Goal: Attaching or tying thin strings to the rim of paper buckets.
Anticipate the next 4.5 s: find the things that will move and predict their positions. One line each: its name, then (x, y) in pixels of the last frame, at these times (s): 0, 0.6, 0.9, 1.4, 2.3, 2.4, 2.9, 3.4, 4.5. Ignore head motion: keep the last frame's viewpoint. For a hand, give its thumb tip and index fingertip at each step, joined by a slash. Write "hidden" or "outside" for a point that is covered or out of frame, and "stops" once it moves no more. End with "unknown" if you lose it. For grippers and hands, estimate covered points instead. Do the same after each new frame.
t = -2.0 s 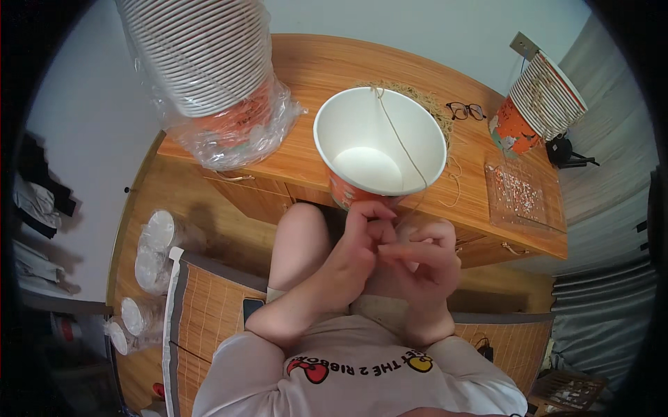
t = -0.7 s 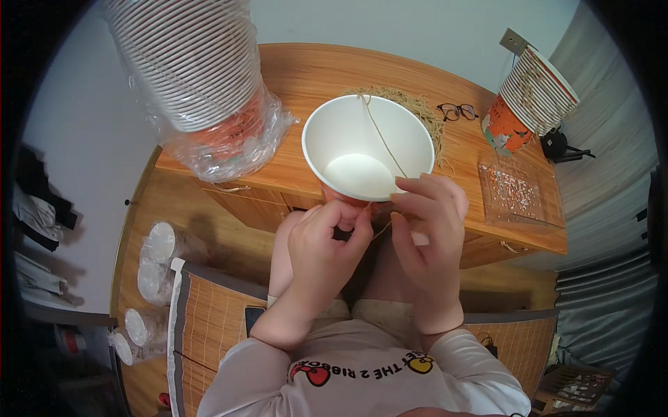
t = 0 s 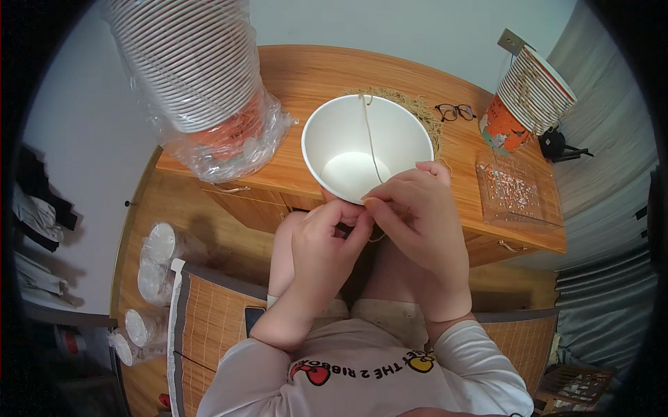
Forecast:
thin tan string: (379, 175) (404, 165) (401, 169) (402, 174) (396, 177) (396, 178) (394, 177) (386, 175) (378, 170)
left hand: (366, 216)/(356, 219) (345, 204)/(359, 198) (353, 205)/(366, 199) (357, 213)/(362, 201) (358, 214)/(353, 204) (359, 215)/(352, 205) (358, 217)/(352, 206) (353, 216)/(348, 203) (348, 202)/(341, 196)
right hand: (375, 207)/(377, 197) (376, 244)/(366, 213) (374, 250)/(366, 227) (374, 223)/(385, 212) (382, 232)/(389, 224) (379, 234)/(388, 227) (378, 220)/(385, 209) (375, 222)/(374, 215) (366, 208)/(361, 193)

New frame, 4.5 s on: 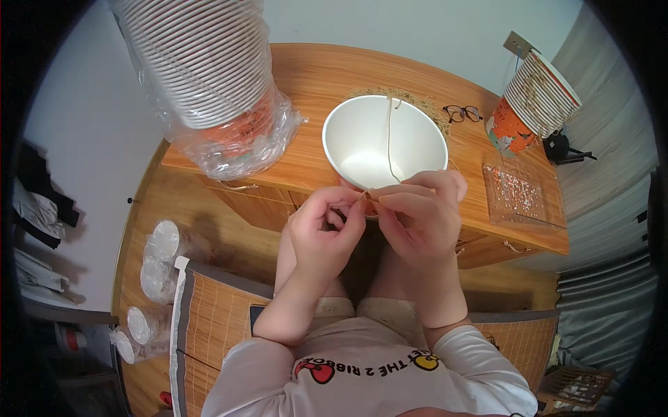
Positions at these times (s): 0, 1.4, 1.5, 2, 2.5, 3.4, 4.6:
thin tan string: (391, 170) (393, 175) (393, 175) (393, 175) (394, 176) (412, 179) (410, 184)
left hand: (360, 201)/(354, 195) (360, 206)/(354, 202) (361, 205)/(354, 202) (362, 204)/(357, 204) (364, 205)/(359, 202) (368, 214)/(368, 205) (361, 214)/(364, 211)
right hand: (379, 207)/(376, 193) (379, 211)/(378, 196) (379, 211)/(381, 199) (383, 206)/(406, 214) (385, 203)/(409, 213) (391, 220)/(421, 225) (389, 229)/(414, 226)

